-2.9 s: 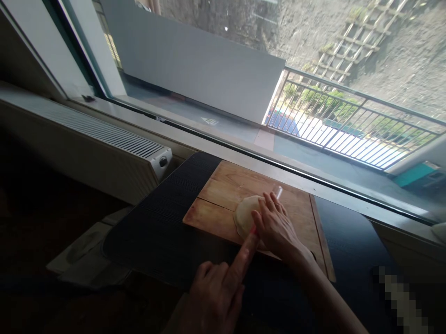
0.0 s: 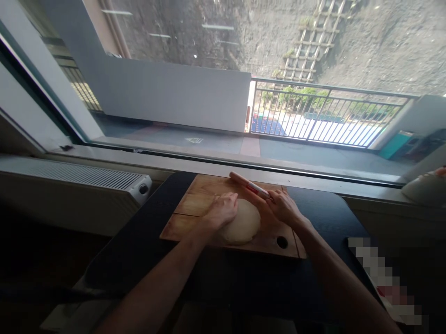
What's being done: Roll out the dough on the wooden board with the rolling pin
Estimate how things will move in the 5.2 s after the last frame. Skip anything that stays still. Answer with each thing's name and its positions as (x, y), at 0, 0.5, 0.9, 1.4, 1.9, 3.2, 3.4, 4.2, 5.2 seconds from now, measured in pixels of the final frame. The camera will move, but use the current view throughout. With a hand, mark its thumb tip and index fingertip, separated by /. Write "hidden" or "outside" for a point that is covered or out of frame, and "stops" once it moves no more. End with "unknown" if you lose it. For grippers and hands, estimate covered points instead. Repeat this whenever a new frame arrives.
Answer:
pink rolling pin with red label: (259, 191) (278, 197) stops
right hand: (267, 200)/(266, 198) (286, 208)/(286, 202) (257, 201)/(256, 203) (241, 202)/(245, 206) (240, 199)/(240, 197) unknown

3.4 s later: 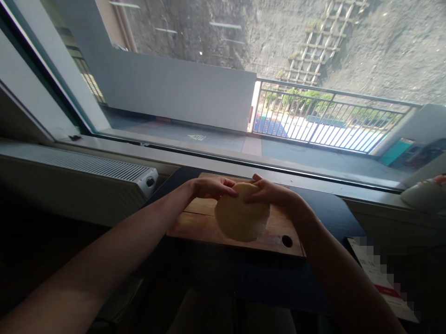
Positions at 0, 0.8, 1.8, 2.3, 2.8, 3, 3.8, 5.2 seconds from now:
pink rolling pin with red label: (284, 199) (284, 199) (285, 197) (269, 199) (238, 214) (234, 212) (232, 215) (228, 215)
left hand: (238, 201)/(241, 200) (228, 209)/(226, 211) (236, 205)/(236, 193) (227, 201)/(228, 185) (217, 222)/(222, 210) (220, 220)/(225, 208) (213, 228)/(219, 212) (213, 226)/(217, 213)

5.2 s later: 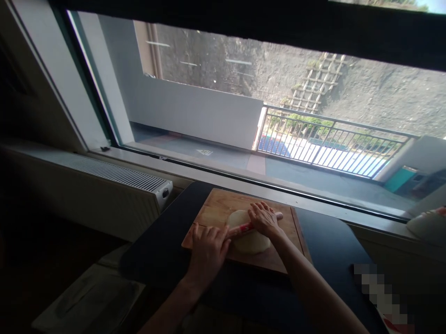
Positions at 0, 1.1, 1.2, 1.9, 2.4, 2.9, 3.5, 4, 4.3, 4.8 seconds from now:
pink rolling pin with red label: (240, 229) (238, 227) (236, 221) (234, 219) (236, 223) (243, 230) (241, 228) (231, 219) (249, 229) (232, 223)
left hand: (227, 239)/(231, 226) (218, 248)/(224, 229) (217, 244)/(221, 226) (215, 242)/(217, 226) (216, 245)/(220, 228) (223, 252)/(229, 234) (223, 256)/(227, 236) (216, 248)/(217, 232) (231, 261)/(236, 241) (220, 247)/(221, 229)
right hand: (250, 209)/(250, 204) (241, 205)/(241, 201) (232, 196)/(233, 193) (230, 192)/(230, 191) (239, 205)/(238, 200) (250, 217)/(245, 211) (245, 211)/(240, 205) (218, 197)/(218, 190) (251, 218)/(244, 208) (227, 200)/(227, 194)

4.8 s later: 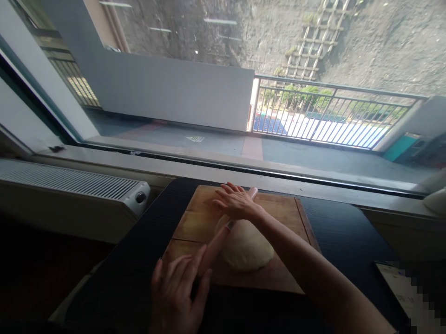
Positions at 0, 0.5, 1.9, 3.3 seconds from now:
pink rolling pin with red label: (222, 236) (232, 233) (236, 224) (234, 241)
left hand: (207, 274)/(207, 250) (215, 257)/(214, 237) (221, 234)/(217, 219) (211, 274)/(211, 251)
right hand: (213, 205)/(214, 194) (249, 206)/(246, 200) (261, 202)/(259, 198) (239, 202)/(241, 199)

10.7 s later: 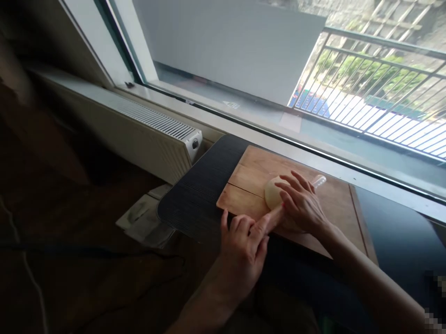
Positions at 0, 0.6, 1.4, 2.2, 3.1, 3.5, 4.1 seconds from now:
pink rolling pin with red label: (280, 212) (279, 214) (274, 209) (262, 199) (270, 195) (281, 206) (296, 215)
left hand: (264, 236)/(269, 215) (262, 236)/(263, 216) (262, 230)/(260, 210) (253, 222)/(255, 203) (258, 224)/(261, 204) (269, 234)/(275, 212) (282, 248)/(291, 225)
right hand: (281, 190)/(273, 182) (280, 198)/(275, 185) (277, 190)/(273, 179) (255, 169)/(253, 168) (261, 166)/(260, 162) (280, 180)/(275, 171) (296, 194)/(289, 180)

